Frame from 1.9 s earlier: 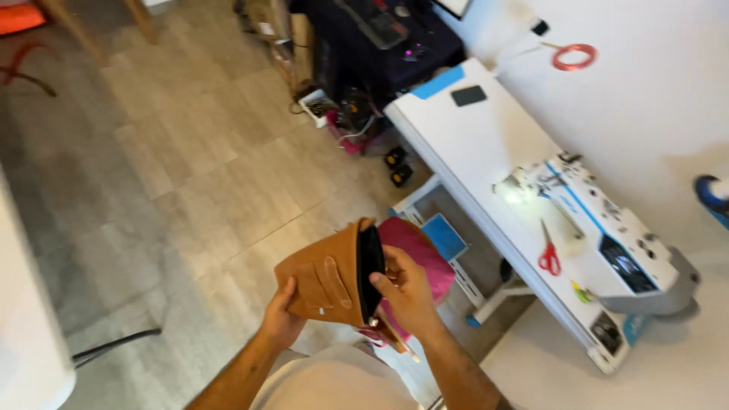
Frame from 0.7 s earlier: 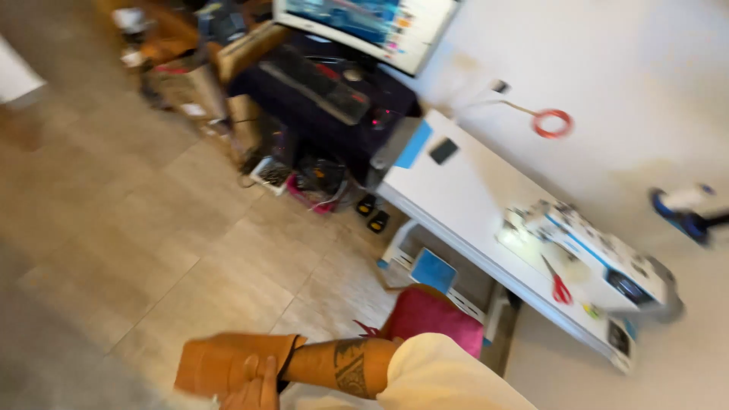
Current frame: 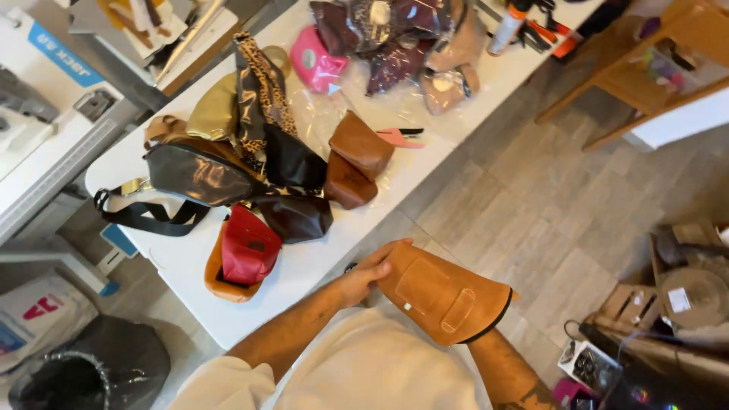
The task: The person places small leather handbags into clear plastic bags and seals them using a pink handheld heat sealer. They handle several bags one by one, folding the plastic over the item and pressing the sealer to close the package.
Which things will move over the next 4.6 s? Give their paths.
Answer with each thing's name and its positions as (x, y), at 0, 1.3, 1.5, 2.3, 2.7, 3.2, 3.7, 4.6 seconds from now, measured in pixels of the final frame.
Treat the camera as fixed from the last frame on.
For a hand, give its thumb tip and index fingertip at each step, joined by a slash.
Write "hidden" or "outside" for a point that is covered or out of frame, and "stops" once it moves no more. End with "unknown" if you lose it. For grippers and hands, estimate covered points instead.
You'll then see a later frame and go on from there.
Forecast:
tan leather pouch with front pocket: (442, 294) (362, 171) (347, 192) (414, 120) (394, 84) (374, 47) (386, 111) (439, 55)
clear plastic bag: (322, 114) (322, 114) (322, 114) (320, 92) (328, 92) (322, 51) (341, 126) (339, 78)
left hand: (401, 262)/(405, 243) (375, 181)/(359, 171) (351, 206)/(344, 194) (356, 110)/(340, 110) (331, 85)/(331, 87) (307, 102)/(311, 94) (324, 157)/(316, 144) (326, 101)/(318, 79)
right hand: (388, 251)/(390, 259) (371, 181)/(374, 181) (357, 157)/(363, 159) (421, 115)/(423, 112) (397, 82)/(395, 76) (377, 71)/(370, 64) (363, 92)/(352, 69) (459, 69)/(449, 47)

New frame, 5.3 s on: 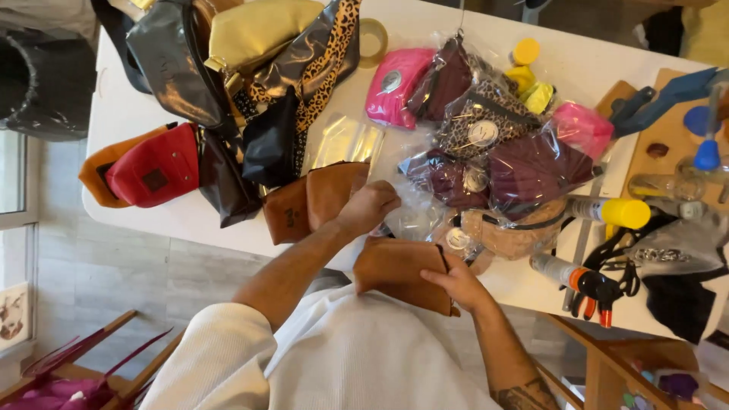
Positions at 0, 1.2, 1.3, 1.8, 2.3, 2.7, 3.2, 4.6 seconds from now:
tan leather pouch with front pocket: (403, 274) (397, 260) (398, 259) (436, 302) (400, 269) (387, 265) (382, 259) (399, 255)
clear plastic bag: (410, 213) (404, 204) (397, 206) (397, 206) (410, 202) (403, 203) (390, 198) (397, 196)
left hand: (397, 203)/(399, 201) (383, 203)/(385, 192) (382, 213)/(383, 202) (407, 299)/(420, 257) (378, 213)/(372, 217) (373, 217)/(368, 220) (374, 218)/(366, 219) (373, 209)/(354, 202)
right hand: (419, 274)/(417, 257) (409, 288)/(402, 275) (410, 287)/(403, 274) (463, 311)/(458, 296) (417, 262)/(427, 240) (407, 262)/(411, 237) (398, 254)/(401, 233) (419, 247)/(425, 222)

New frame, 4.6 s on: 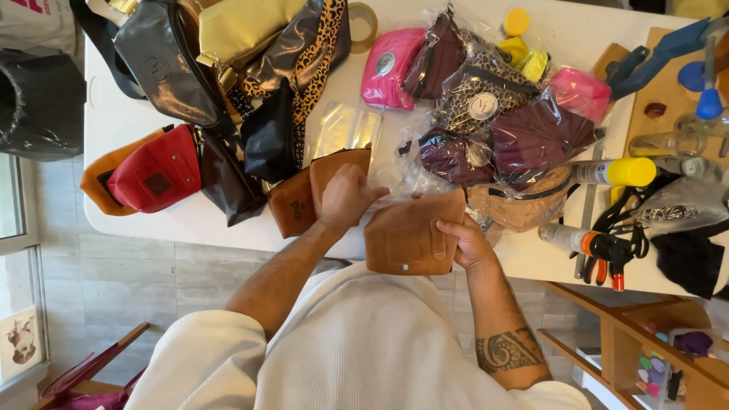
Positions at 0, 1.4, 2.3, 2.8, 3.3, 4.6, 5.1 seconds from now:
tan leather pouch with front pocket: (412, 235) (455, 249) (428, 247) (425, 250) (430, 245) (438, 231) (427, 235)
left hand: (383, 191)/(363, 186) (413, 213)/(399, 213) (413, 230)/(395, 220) (407, 224)/(392, 218) (377, 205)/(375, 205) (384, 206)/(385, 204) (380, 198)/(389, 194)
right hand: (432, 225)/(435, 200) (476, 251)/(485, 239) (445, 236)/(445, 217) (442, 237)/(445, 210) (455, 239)/(460, 222) (463, 227)/(473, 217) (449, 229)/(458, 223)

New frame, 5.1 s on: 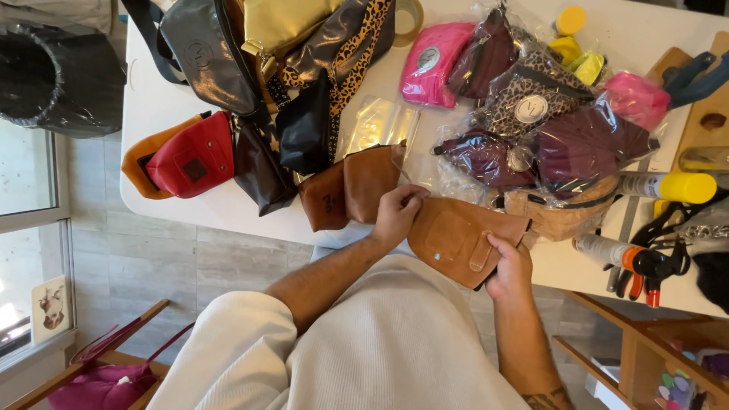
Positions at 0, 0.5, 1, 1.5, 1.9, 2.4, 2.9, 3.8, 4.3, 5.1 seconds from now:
tan leather pouch with front pocket: (462, 238) (471, 241) (472, 227) (460, 211) (454, 210) (425, 230) (424, 255) (425, 253) (423, 245) (432, 190)
clear plastic bag: (444, 173) (454, 175) (461, 169) (395, 160) (385, 171) (418, 166) (435, 167) (456, 193) (448, 204) (433, 197)
left hand: (417, 198)/(427, 195) (426, 228)/(429, 211) (427, 223)/(426, 199) (405, 200)/(408, 196) (424, 210)/(408, 195) (420, 207)/(409, 191) (429, 235)/(416, 207) (429, 238)/(411, 201) (405, 229)/(398, 207) (386, 198)/(386, 195)
right hand: (486, 234)/(495, 228) (497, 237)/(506, 233) (499, 232)/(499, 229) (489, 218)/(486, 214) (473, 215)/(475, 207) (465, 267)/(449, 235) (452, 218)/(465, 214) (463, 235)/(457, 230) (462, 265)/(456, 258) (493, 232)/(480, 236)

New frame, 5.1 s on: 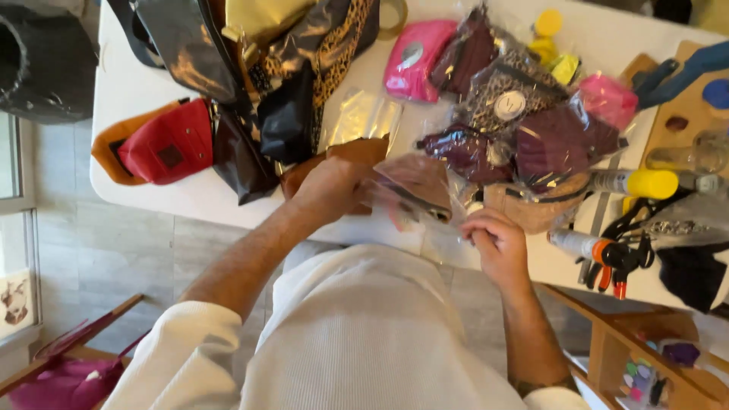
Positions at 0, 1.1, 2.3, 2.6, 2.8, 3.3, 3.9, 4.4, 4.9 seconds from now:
tan leather pouch with front pocket: (412, 187) (346, 285) outside outside outside outside (37, 208) (42, 177) outside
clear plastic bag: (413, 194) (348, 285) outside (0, 215) outside outside (37, 208) (42, 181) outside
nested red and orange pouches: (155, 142) (155, 142) (111, 156) (121, 168) (91, 157) (303, 58) (308, 74) stops
textured metallic gold pouch: hidden hidden hidden outside outside outside (3, 113) (162, 25) (162, 25)
left hand: (367, 194)/(367, 191) (297, 318)/(307, 321) outside outside outside outside (14, 254)/(16, 244) (1, 200)/(5, 208) outside
right hand: (472, 229)/(459, 232) (397, 301)/(414, 300) (158, 162)/(109, 119) (147, 166)/(130, 146) (112, 171)/(121, 152) (282, 95)/(294, 108) (128, 129)/(128, 129) (178, 121)/(199, 112) (49, 201)/(60, 204)

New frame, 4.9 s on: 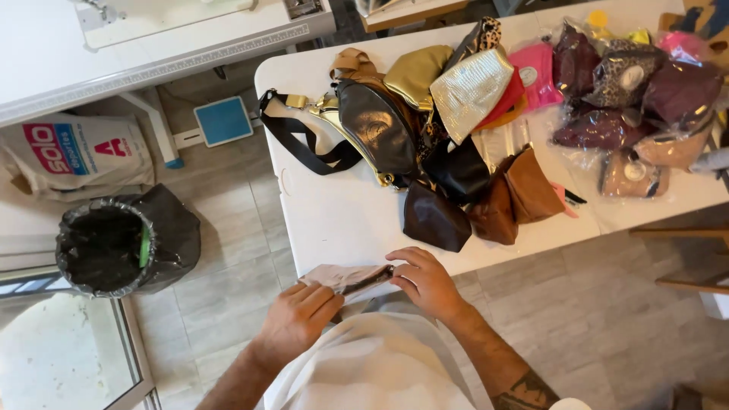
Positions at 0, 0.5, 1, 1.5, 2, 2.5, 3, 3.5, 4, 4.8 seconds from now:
tan leather pouch with front pocket: (347, 279) (369, 267) (379, 233) (381, 245) (371, 243) (366, 238) (373, 236) (370, 221) (345, 213) (352, 241)
clear plastic bag: (347, 280) (365, 270) (375, 240) (377, 249) (368, 241) (361, 241) (371, 239) (370, 226) (339, 218) (349, 245)
pink handheld heat sealer: (568, 200) (568, 200) (568, 200) (568, 200) (568, 200) (568, 200) (568, 200) (562, 205) (474, 296) (365, 309)
left hand: (337, 297)/(336, 303) (329, 287)/(327, 289) (337, 261)/(337, 269) (351, 278)/(341, 276) (350, 272)/(340, 269) (354, 272)/(360, 288) (361, 263)/(363, 280) (362, 244)/(368, 252) (350, 249)/(369, 252) (343, 280)/(344, 295)
right hand: (390, 277)/(396, 276) (408, 284)/(417, 287) (425, 261)/(432, 263) (423, 277)/(427, 268) (363, 283)/(372, 280) (364, 272)/(371, 279) (559, 214)/(573, 199) (560, 221)/(567, 216) (474, 304)/(467, 289) (369, 314)/(356, 315)

